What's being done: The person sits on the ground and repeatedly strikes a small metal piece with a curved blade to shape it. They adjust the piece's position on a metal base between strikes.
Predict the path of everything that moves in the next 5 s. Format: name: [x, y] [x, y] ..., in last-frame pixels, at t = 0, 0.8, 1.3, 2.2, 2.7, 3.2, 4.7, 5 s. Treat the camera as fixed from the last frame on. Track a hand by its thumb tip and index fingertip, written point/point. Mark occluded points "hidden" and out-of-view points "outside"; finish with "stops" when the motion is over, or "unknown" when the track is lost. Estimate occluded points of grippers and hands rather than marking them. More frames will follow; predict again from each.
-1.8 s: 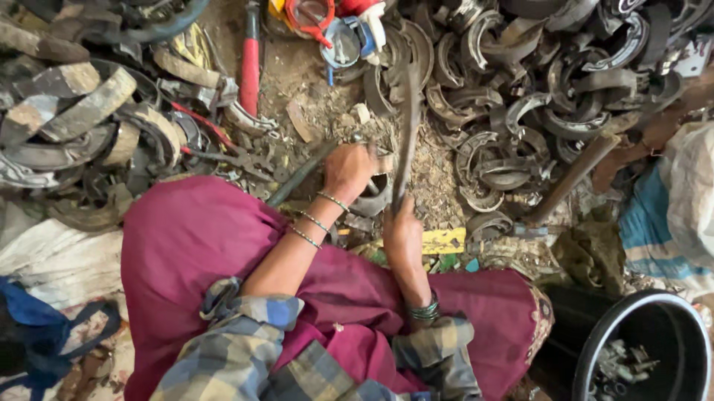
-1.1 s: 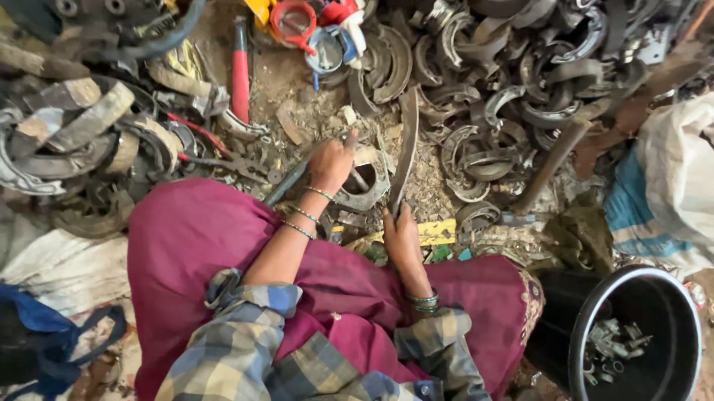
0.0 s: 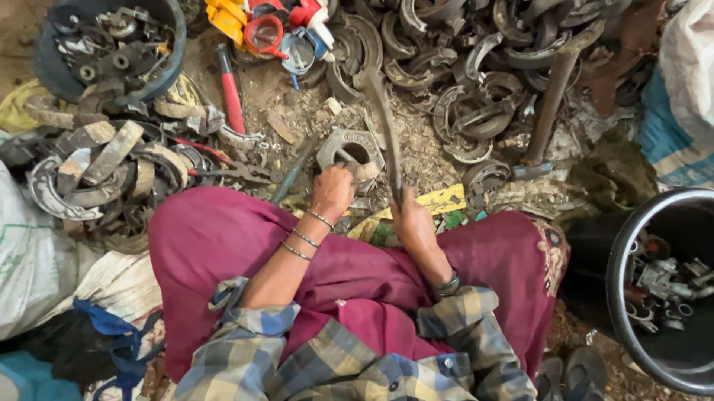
curved metal blade: [389, 139] [379, 141] [374, 144] [472, 154] [493, 168] [491, 147] [387, 146] [454, 164]
right hand: [394, 199]/[405, 188] [396, 199]/[405, 191] [398, 198]/[408, 189] [408, 189]/[421, 187] [411, 197]/[419, 197] [413, 193]/[424, 193] [395, 203]/[405, 196] [400, 198]/[410, 193]

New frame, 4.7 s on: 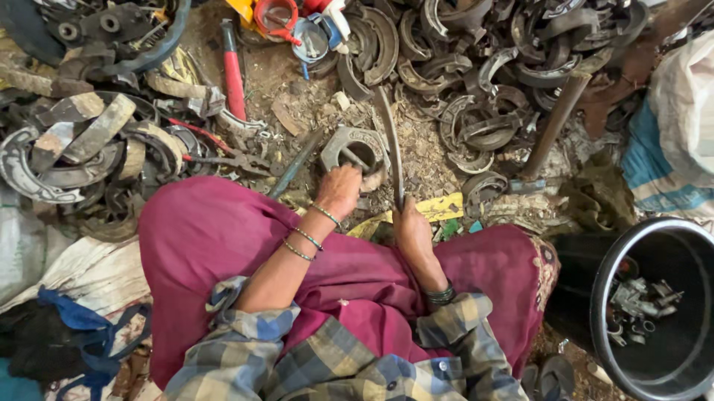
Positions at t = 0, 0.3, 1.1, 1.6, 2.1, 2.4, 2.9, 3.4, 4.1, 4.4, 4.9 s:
curved metal blade: [393, 150] [462, 177] [406, 162] [410, 165] [417, 155] [415, 166] [418, 162] [417, 161] [404, 150] [529, 161] [538, 144]
brake shoe with tan lining: [369, 179] [371, 177] [366, 168] hidden hidden hidden [357, 128] [374, 130] [378, 147] [380, 155] [380, 155]
left hand: [353, 182]/[354, 181] [351, 182]/[353, 183] [365, 176]/[366, 168] [388, 198]/[392, 182] [393, 193]/[394, 190] [402, 178]/[392, 168] [371, 130]/[367, 117] [378, 146]/[380, 133] [378, 157]/[379, 146] [381, 163]/[380, 153] [382, 163]/[380, 151]
right hand: [396, 209]/[406, 202] [405, 206]/[415, 202] [395, 210]/[398, 212] [392, 210]/[397, 205] [395, 203]/[402, 193] [396, 207]/[400, 198] [395, 210]/[402, 203] [399, 207]/[401, 206] [399, 215]/[414, 195] [426, 215]/[443, 207] [432, 212]/[454, 201]

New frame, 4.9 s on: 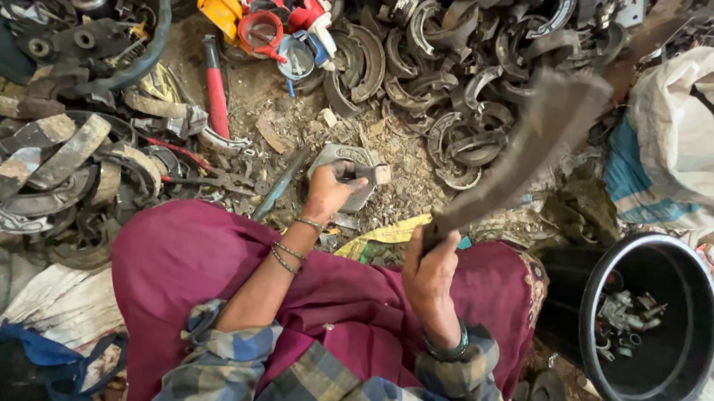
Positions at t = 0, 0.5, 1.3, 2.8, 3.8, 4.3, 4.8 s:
curved metal blade: [519, 165] [459, 150] [380, 166] [382, 158] [398, 154] [512, 170] [385, 175]
brake shoe with tan lining: [364, 173] [364, 168] [360, 172] [360, 172] [357, 171] [357, 166] [347, 164]
left hand: [365, 181]/[364, 169] [365, 179]/[363, 169] [368, 180]/[362, 169] [368, 179]/[360, 170] [358, 173]/[354, 165] [359, 173]/[353, 167] [333, 167]/[333, 153]
right hand: [416, 232]/[437, 221] [408, 240]/[428, 222] [387, 235]/[400, 207] [392, 230]/[402, 207] [399, 226]/[411, 212] [418, 222]/[433, 213] [387, 235]/[399, 218]

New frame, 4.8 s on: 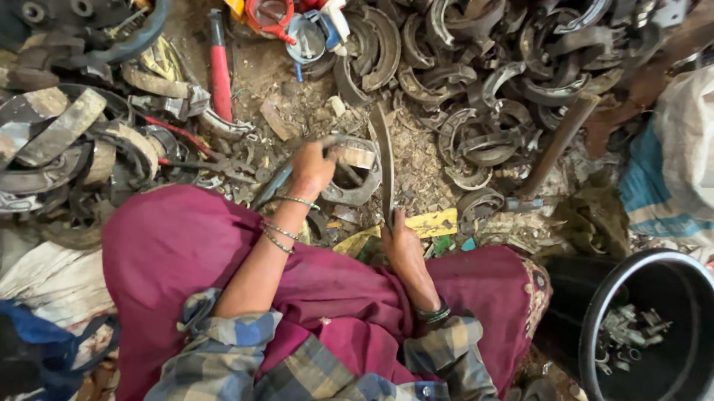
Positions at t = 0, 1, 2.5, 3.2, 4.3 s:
curved metal blade: [386, 165] [384, 153] [362, 138] [387, 163] hidden
brake shoe with tan lining: [348, 151] [348, 164] [345, 155] [354, 129] hidden
left hand: [333, 154]/[334, 139] [335, 166]/[329, 168] [332, 158]/[331, 163] [350, 141]/[340, 138] [274, 109]/[265, 84]
right hand: [384, 226]/[397, 210] [383, 217]/[395, 208] [377, 219]/[388, 212] [396, 207]/[407, 192] [395, 217]/[404, 203]

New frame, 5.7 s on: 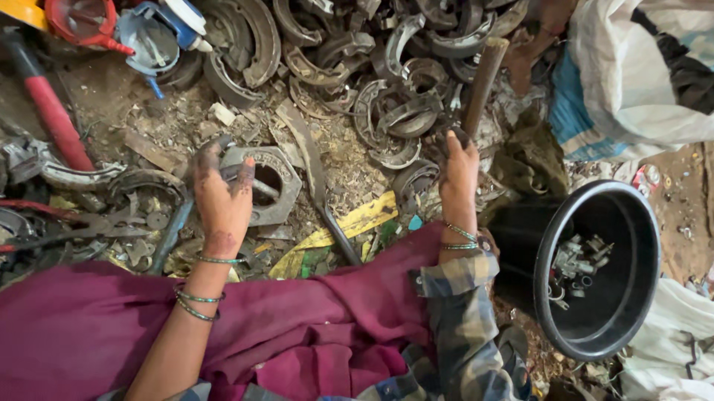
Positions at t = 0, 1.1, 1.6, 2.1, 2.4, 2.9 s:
dark curved brake shoe: [415, 173] [418, 177] [383, 166] [315, 195] [278, 159] [274, 171]
left hand: [252, 156]/[224, 139] [255, 166]/[232, 147] [277, 174]/[262, 156] [319, 211]/[307, 185] [293, 193]/[276, 179] [298, 209]/[286, 196]
right hand: [450, 133]/[446, 129] [426, 179]/[437, 158] [384, 172]/[398, 157] [331, 204]/[333, 171] [348, 172]/[355, 154] [356, 170]/[362, 155]

